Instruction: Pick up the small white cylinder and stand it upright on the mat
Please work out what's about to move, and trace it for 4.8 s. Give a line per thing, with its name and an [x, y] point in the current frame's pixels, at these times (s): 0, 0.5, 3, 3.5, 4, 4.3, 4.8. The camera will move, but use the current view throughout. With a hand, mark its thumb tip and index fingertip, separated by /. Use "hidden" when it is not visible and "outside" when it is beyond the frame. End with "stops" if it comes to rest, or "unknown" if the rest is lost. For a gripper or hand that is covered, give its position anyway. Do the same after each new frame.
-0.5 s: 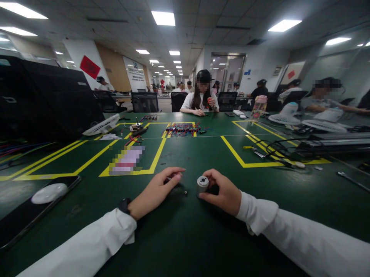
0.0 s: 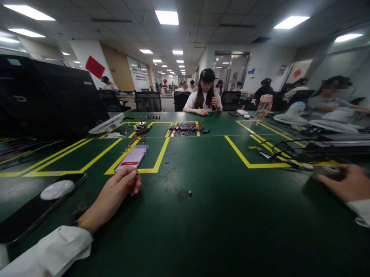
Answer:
small white-topped metal cylinder: [325, 174] [351, 178] [351, 178] [351, 178] [351, 178] [335, 171] [215, 186]
left hand: [139, 172]/[140, 175] [140, 172]/[141, 173] [138, 172]/[140, 170] [138, 172]/[140, 171] [138, 172]/[138, 169] stops
right hand: [316, 175]/[333, 171] [277, 179]/[279, 167] unknown

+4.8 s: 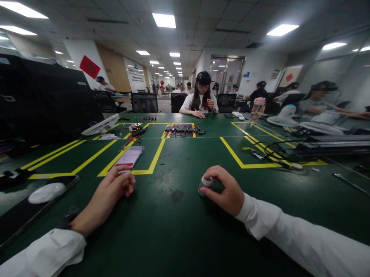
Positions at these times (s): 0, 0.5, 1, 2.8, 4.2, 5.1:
small white-topped metal cylinder: [205, 185] [203, 187] [207, 186] [309, 176] stops
tiny metal nut: hidden [203, 180] hidden [190, 194] hidden hidden
left hand: [132, 173]/[133, 168] [189, 184]/[193, 174] [205, 177]/[207, 178] [132, 167]/[132, 171] [131, 169]/[134, 168] [131, 169]/[134, 168]
right hand: [204, 188]/[207, 178] [202, 200]/[201, 179] [201, 199]/[200, 181] unknown

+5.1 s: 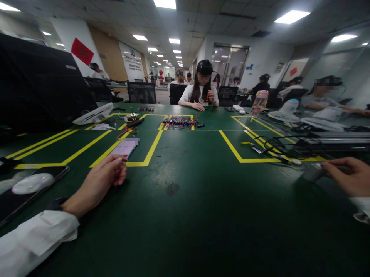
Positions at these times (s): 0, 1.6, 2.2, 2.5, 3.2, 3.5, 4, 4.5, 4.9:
small white-topped metal cylinder: [313, 172] [269, 159] [189, 188] [192, 188] [195, 185] [197, 184] [300, 165] [306, 167] [316, 171]
tiny metal nut: hidden hidden [195, 182] [192, 185] [185, 191] [182, 193] stops
left hand: [125, 160]/[128, 160] [125, 159]/[128, 158] [137, 164]/[138, 163] [193, 183]/[199, 177] [181, 194]/[185, 192] [169, 166]/[175, 155] [123, 165]/[116, 185] [126, 160]/[130, 174] [126, 161]/[130, 174]
right hand: [322, 169]/[331, 166] [266, 165]/[278, 155] [193, 200]/[195, 181] [194, 204]/[192, 182] [197, 200]/[195, 181] [200, 194]/[199, 179] [290, 166]/[304, 162] [281, 168]/[286, 155] [191, 198]/[189, 194]

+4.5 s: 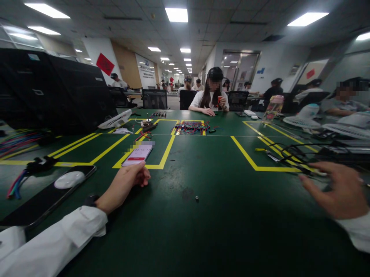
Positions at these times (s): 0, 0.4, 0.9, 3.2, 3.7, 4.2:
small white-topped metal cylinder: [334, 179] [348, 184] [348, 184] [348, 184] [348, 184] [338, 175]
right hand: [304, 178]/[308, 164] [207, 203]/[204, 199] [211, 195]/[206, 189] unknown

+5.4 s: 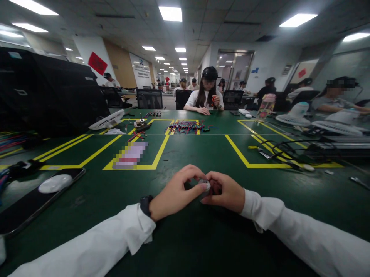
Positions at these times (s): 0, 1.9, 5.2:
small white-topped metal cylinder: [204, 189] [340, 180] hidden
left hand: [207, 186]/[211, 182] [125, 171]/[123, 174] [124, 171]/[123, 167]
right hand: [202, 205]/[203, 186] [283, 179]/[288, 164] unknown

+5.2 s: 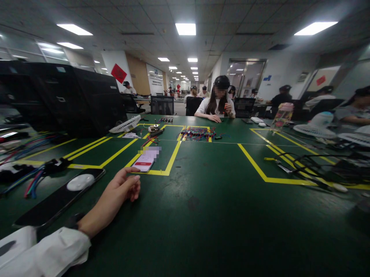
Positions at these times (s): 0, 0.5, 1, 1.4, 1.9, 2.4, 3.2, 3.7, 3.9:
small white-topped metal cylinder: hidden [272, 186] [218, 195] [218, 197] [220, 197] [223, 197] [319, 193] outside outside
tiny metal nut: hidden hidden hidden [214, 189] hidden hidden [206, 203] stops
left hand: [142, 176]/[141, 172] [142, 176]/[142, 171] [142, 177]/[142, 173] [201, 200]/[202, 178] [219, 189]/[219, 191] [210, 203]/[211, 202] [181, 183]/[185, 178] [139, 181]/[139, 184] [139, 182]/[139, 186]

